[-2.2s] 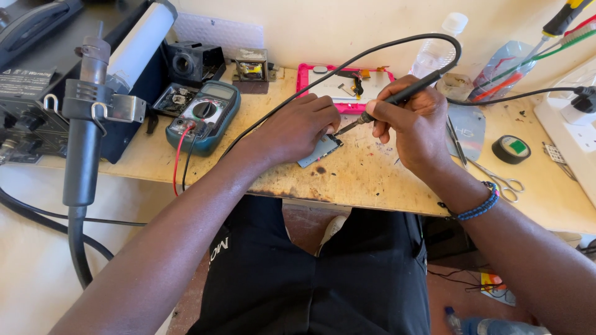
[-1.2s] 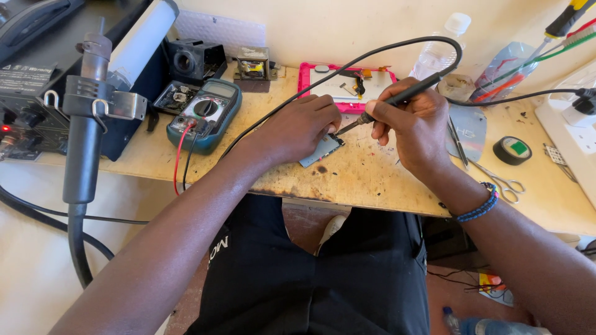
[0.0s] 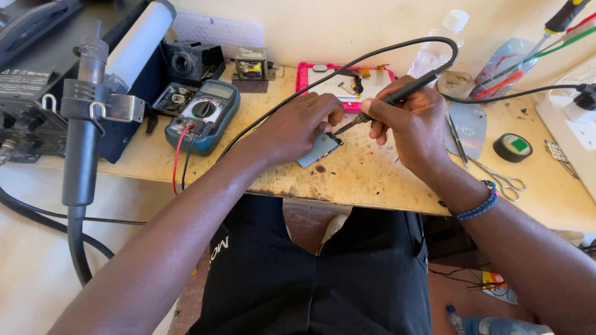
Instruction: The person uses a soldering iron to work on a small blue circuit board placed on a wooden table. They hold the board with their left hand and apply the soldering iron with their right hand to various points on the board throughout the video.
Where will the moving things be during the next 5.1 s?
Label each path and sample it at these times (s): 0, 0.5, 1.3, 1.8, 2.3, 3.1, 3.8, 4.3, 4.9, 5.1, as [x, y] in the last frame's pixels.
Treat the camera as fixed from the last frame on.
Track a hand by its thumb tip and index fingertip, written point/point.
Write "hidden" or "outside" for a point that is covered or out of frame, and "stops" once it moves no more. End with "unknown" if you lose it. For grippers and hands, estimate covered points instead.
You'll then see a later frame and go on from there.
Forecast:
black soldering iron: [388, 100] [388, 100] [389, 96] [401, 55] [429, 39] [407, 58] [416, 67] [401, 68] [383, 76] [380, 78]
left hand: [333, 128]/[335, 124] [330, 127]/[338, 118] [347, 118]/[342, 114] [410, 168]/[435, 162] [418, 173]/[430, 168] [385, 169]/[406, 148] [315, 124]/[324, 123] [310, 124]/[325, 122] [313, 105]/[319, 103] [315, 107]/[332, 99]
right hand: [363, 103]/[376, 106] [364, 104]/[375, 107] [365, 101]/[375, 103] [380, 70]/[390, 62] [403, 56]/[412, 46] [391, 72]/[395, 55] [406, 65]/[403, 58] [383, 76]/[387, 66] [363, 83]/[367, 76] [361, 84]/[366, 78]

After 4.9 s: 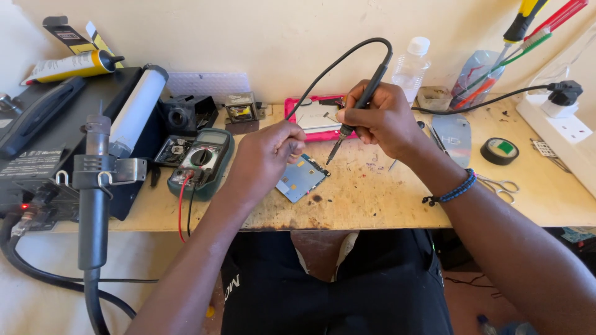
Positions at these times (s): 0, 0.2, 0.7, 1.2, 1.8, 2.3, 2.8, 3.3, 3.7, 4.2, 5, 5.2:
black soldering iron: [359, 107] [357, 109] [357, 110] [355, 113] [357, 115] [361, 112] [359, 114] [388, 92] [513, 45] [478, 65] [493, 59] [494, 52]
left hand: [299, 141]/[305, 139] [301, 144]/[316, 134] [310, 148]/[322, 144] [297, 164]/[313, 153] [300, 161]/[314, 158] [296, 168]/[308, 162] [292, 164]/[306, 153] [291, 167]/[309, 153] [293, 167]/[311, 147] [291, 164]/[314, 151] [291, 161]/[313, 143] [289, 157]/[303, 147]
right hand: [342, 115]/[345, 109] [341, 117]/[345, 110] [343, 117]/[346, 109] [339, 120]/[342, 114] [340, 120]/[346, 118] [344, 117]/[350, 113] [343, 119]/[348, 117] [367, 89]/[379, 90] [492, 40]/[510, 36] [457, 62]/[465, 67] [474, 57]/[483, 56] [472, 49]/[484, 47]

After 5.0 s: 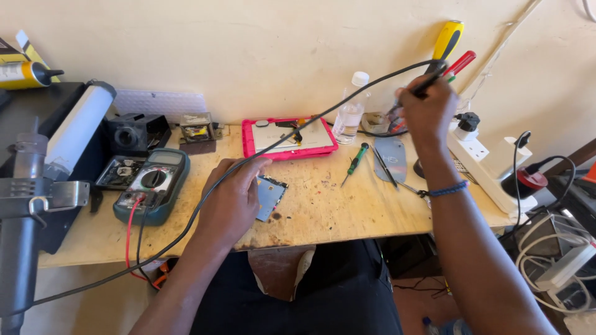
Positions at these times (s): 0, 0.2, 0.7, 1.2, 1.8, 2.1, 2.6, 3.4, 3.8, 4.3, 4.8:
black soldering iron: [414, 93] [415, 88] [318, 132] [315, 140] stops
left hand: [249, 179]/[270, 162] [247, 175]/[260, 166] [256, 176]/[262, 172] [264, 183]/[266, 179] [260, 180]/[263, 177] [263, 182]/[264, 179] [268, 182]/[269, 180] [259, 183]/[254, 184] [259, 180]/[255, 180] [269, 190]/[257, 192] [272, 187]/[260, 192]
right hand: [401, 91]/[408, 90] [398, 84]/[407, 84] [307, 133]/[310, 134] [301, 140]/[305, 138] [300, 143]/[305, 141] [297, 143]/[304, 143] [296, 143]/[303, 142] stops

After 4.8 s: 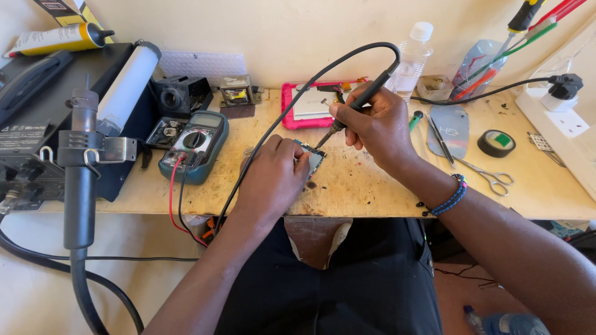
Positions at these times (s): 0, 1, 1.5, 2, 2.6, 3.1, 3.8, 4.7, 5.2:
left hand: [310, 155]/[296, 160] [310, 154]/[298, 160] [308, 155]/[299, 157] [309, 161]/[306, 159] [301, 168]/[303, 161] [304, 164]/[310, 154] [299, 167]/[317, 151] [299, 164]/[317, 153] [302, 167]/[308, 147]

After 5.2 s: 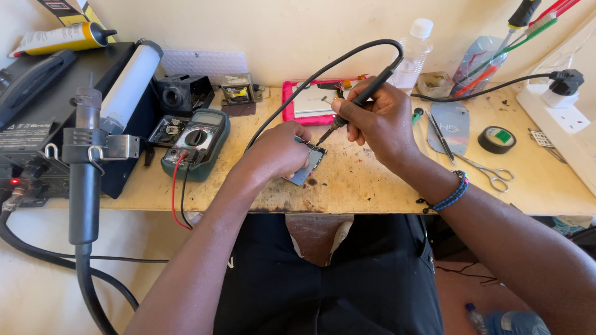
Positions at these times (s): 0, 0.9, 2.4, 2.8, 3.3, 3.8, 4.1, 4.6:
left hand: [304, 163]/[309, 143] [301, 160]/[305, 140] [311, 164]/[313, 146] [311, 159]/[312, 157] [301, 158]/[312, 152] [307, 141]/[310, 142] [308, 146]/[312, 143] [311, 150]/[310, 143]

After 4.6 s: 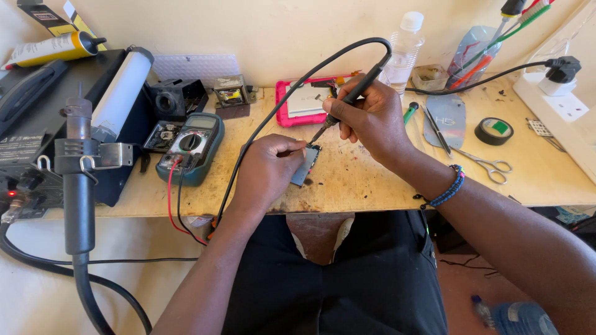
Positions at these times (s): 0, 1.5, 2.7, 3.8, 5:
left hand: [304, 150]/[304, 142] [305, 152]/[309, 155] [297, 150]/[296, 144] [316, 161]/[293, 137] [305, 161]/[294, 139]
right hand: [328, 103]/[339, 104] [329, 97]/[342, 100] [335, 97]/[343, 99] stops

